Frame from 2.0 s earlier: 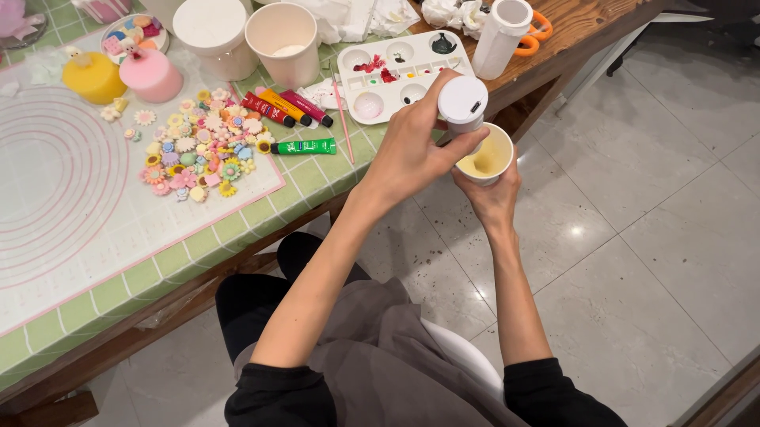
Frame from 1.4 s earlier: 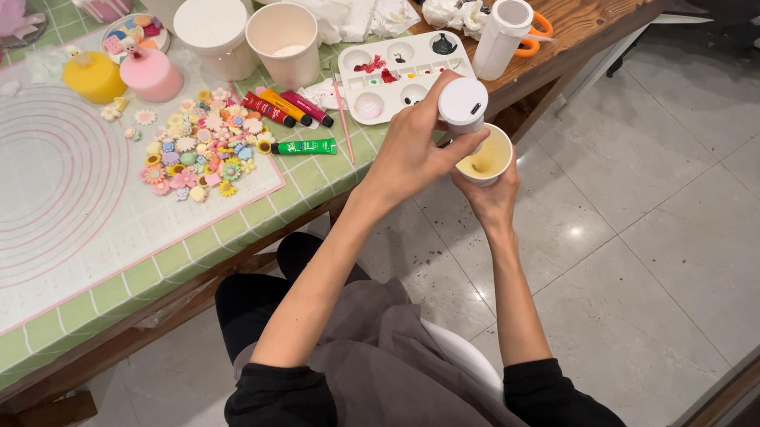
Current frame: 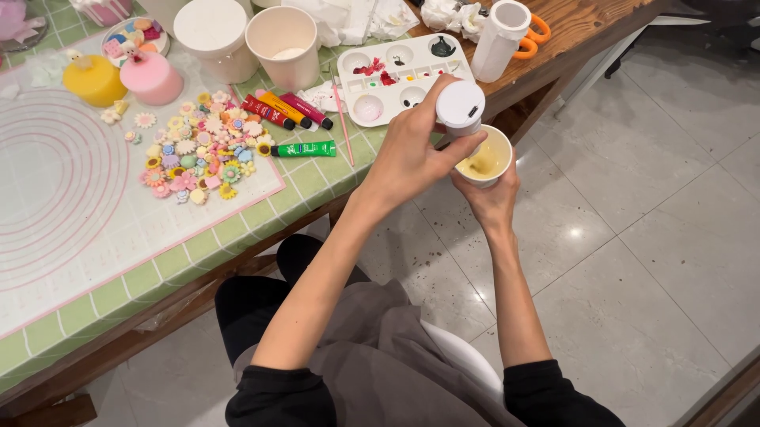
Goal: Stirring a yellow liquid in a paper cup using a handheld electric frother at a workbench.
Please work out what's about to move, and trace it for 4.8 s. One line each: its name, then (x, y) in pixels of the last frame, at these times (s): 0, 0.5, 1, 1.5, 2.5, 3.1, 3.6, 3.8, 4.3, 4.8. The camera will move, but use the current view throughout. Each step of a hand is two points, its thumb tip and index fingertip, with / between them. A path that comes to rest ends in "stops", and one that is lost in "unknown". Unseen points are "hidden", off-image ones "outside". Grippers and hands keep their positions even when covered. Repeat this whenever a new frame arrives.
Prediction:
white handheld electric frother: (462, 119) (462, 119) (463, 118) (462, 118) (465, 119) (464, 119) (463, 120) (464, 121) (472, 125) (512, 128)
paper cup of yellow liquid: (483, 158) (484, 158) (486, 157) (484, 158) (485, 157) (484, 157) (486, 158) (489, 158) (502, 157) (533, 154)
left hand: (485, 137)/(467, 90) (484, 139)/(467, 88) (484, 140)/(469, 88) (483, 139)/(468, 87) (485, 141)/(469, 88) (484, 139)/(469, 88) (484, 140)/(468, 89) (484, 141)/(468, 89) (495, 144)/(477, 90) (542, 142)/(529, 104)
right hand: (449, 169)/(487, 139) (450, 168)/(487, 138) (450, 168)/(489, 139) (452, 169)/(487, 139) (451, 168)/(487, 140) (451, 170)/(487, 140) (452, 170)/(490, 139) (454, 171)/(492, 140) (465, 169)/(505, 141) (489, 159)/(536, 136)

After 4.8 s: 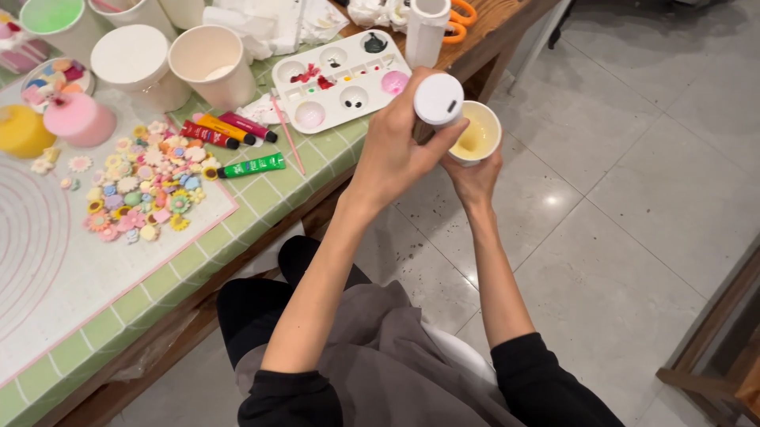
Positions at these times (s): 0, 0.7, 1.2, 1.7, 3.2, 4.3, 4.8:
white handheld electric frother: (436, 113) (412, 135) (418, 159) (402, 161) (381, 153) (414, 123) (443, 104)
paper cup of yellow liquid: (474, 134) (473, 141) (467, 144) (460, 146) (454, 152) (480, 143) (474, 146)
left hand: (466, 122)/(446, 87) (444, 144)/(421, 118) (446, 164)/(424, 138) (427, 165)/(406, 142) (404, 157)/(378, 136) (436, 129)/(409, 94) (464, 119)/(439, 68)
right hand: (434, 145)/(474, 116) (438, 150)/(477, 129) (433, 156)/(471, 131) (428, 161)/(463, 133) (423, 163)/(458, 136) (449, 162)/(482, 134) (443, 164)/(476, 133)

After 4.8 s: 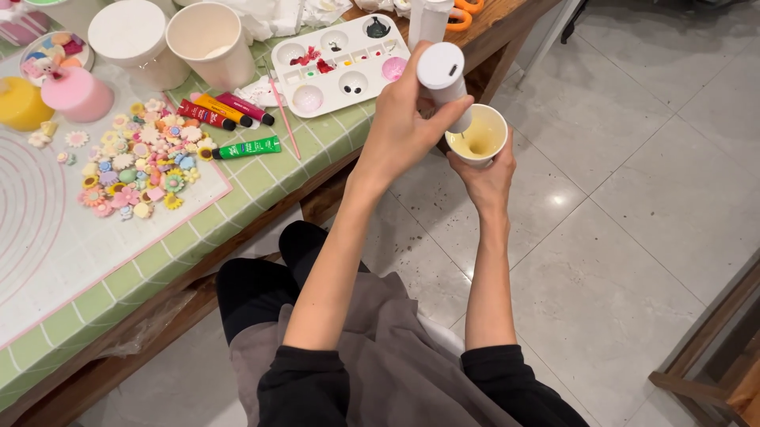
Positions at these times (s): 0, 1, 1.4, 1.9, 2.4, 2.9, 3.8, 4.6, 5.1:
white handheld electric frother: (448, 88) (475, 81) (473, 81) (475, 80) (475, 82) (469, 80) (459, 81) stops
left hand: (469, 104)/(446, 49) (496, 102)/(477, 55) (495, 101)/(477, 53) (497, 103)/(477, 53) (498, 103)/(479, 56) (493, 100)/(473, 52) (484, 100)/(461, 44) (483, 103)/(458, 42) (485, 102)/(463, 47)

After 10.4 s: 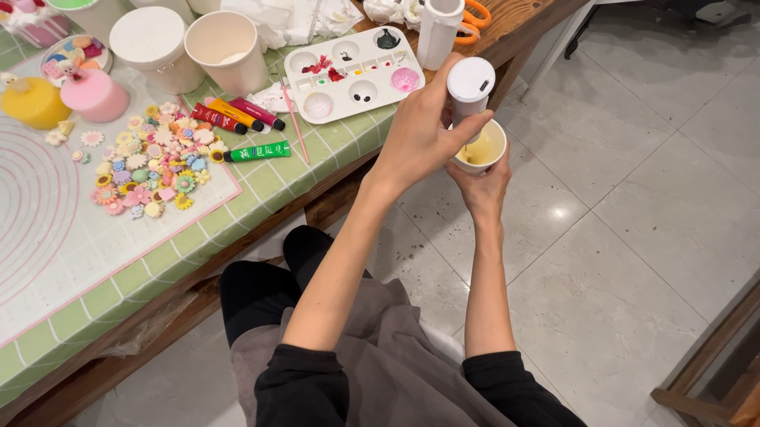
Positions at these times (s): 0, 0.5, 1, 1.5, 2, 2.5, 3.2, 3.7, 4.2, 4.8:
left hand: (493, 117)/(474, 71) (492, 117)/(474, 69) (491, 117)/(471, 70) (489, 118)/(472, 70) (489, 118)/(471, 69) (486, 117)/(466, 63) (487, 117)/(470, 69) (488, 117)/(469, 66) (486, 117)/(466, 63) (480, 114)/(458, 51)

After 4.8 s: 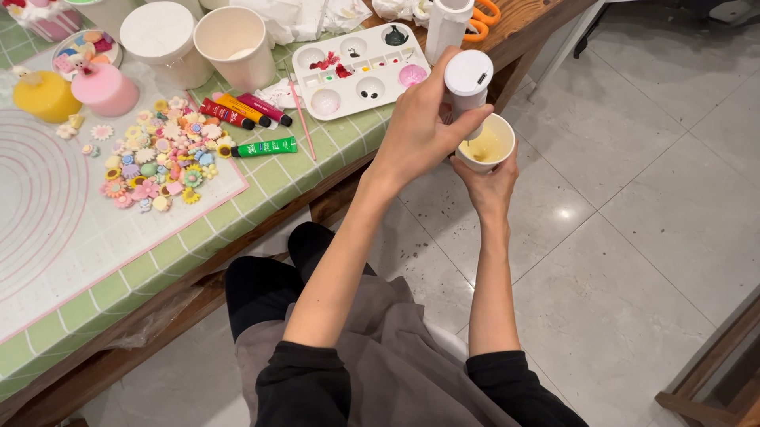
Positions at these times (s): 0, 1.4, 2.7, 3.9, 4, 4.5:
left hand: (490, 112)/(468, 49) (491, 117)/(473, 62) (496, 119)/(476, 68) (489, 114)/(469, 64) (490, 114)/(471, 64) (497, 114)/(477, 59)

